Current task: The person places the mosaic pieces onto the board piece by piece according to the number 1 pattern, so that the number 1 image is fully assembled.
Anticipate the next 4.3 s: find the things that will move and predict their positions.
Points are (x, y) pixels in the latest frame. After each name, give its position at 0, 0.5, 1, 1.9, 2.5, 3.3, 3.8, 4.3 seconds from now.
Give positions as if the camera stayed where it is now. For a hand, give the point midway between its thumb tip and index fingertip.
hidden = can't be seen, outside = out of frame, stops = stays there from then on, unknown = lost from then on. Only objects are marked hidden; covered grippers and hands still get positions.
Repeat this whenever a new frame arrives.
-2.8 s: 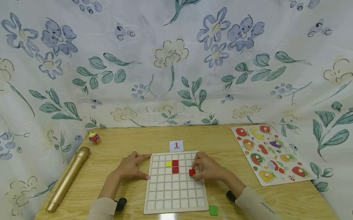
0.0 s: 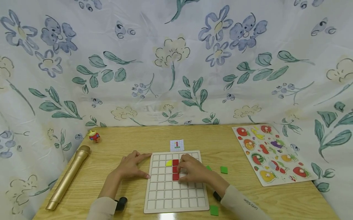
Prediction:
green square mosaic tile: (224, 169) (224, 169) (224, 169) (224, 169) (225, 169) (223, 170) (217, 169) (208, 170)
right hand: (175, 178) (184, 176) (201, 167) (217, 169) (220, 171) (221, 172) (214, 171) (203, 173)

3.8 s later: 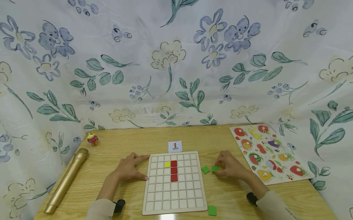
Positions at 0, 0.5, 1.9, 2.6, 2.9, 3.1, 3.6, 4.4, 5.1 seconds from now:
green square mosaic tile: (215, 169) (206, 170) (179, 182) (170, 185) (168, 185) stops
right hand: (212, 171) (201, 173) (176, 185) (167, 187) (165, 187) (165, 187) (165, 188) (176, 176) (196, 170)

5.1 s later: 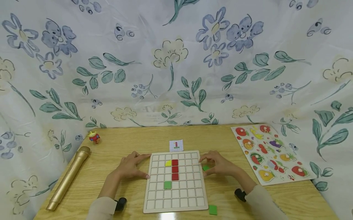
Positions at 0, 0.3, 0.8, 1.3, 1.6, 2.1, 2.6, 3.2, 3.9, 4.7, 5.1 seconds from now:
green square mosaic tile: (206, 168) (206, 168) (207, 169) (207, 170) (207, 170) (203, 170) (199, 172) (195, 174) (190, 177) (185, 179) (181, 182)
right hand: (197, 169) (201, 170) (203, 171) (205, 172) (204, 172) (200, 173) (196, 174) (192, 176) (188, 180) (182, 182) (178, 184)

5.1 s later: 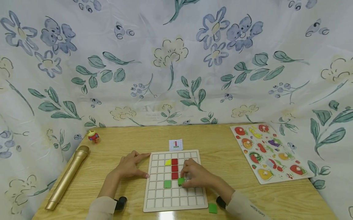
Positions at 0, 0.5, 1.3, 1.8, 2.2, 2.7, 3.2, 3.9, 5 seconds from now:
right hand: (178, 183) (176, 185) (173, 185) (173, 185) (177, 183) (184, 186) (193, 187) (206, 198) (209, 209)

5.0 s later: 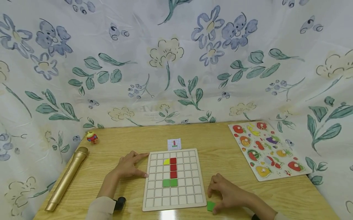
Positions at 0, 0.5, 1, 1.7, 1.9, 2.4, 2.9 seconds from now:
green square mosaic tile: (211, 206) (211, 204) (210, 202) (205, 196) (202, 193) (195, 188) (189, 184)
right hand: (207, 207) (207, 207) (207, 204) (202, 198) (200, 195) (192, 190) (186, 186)

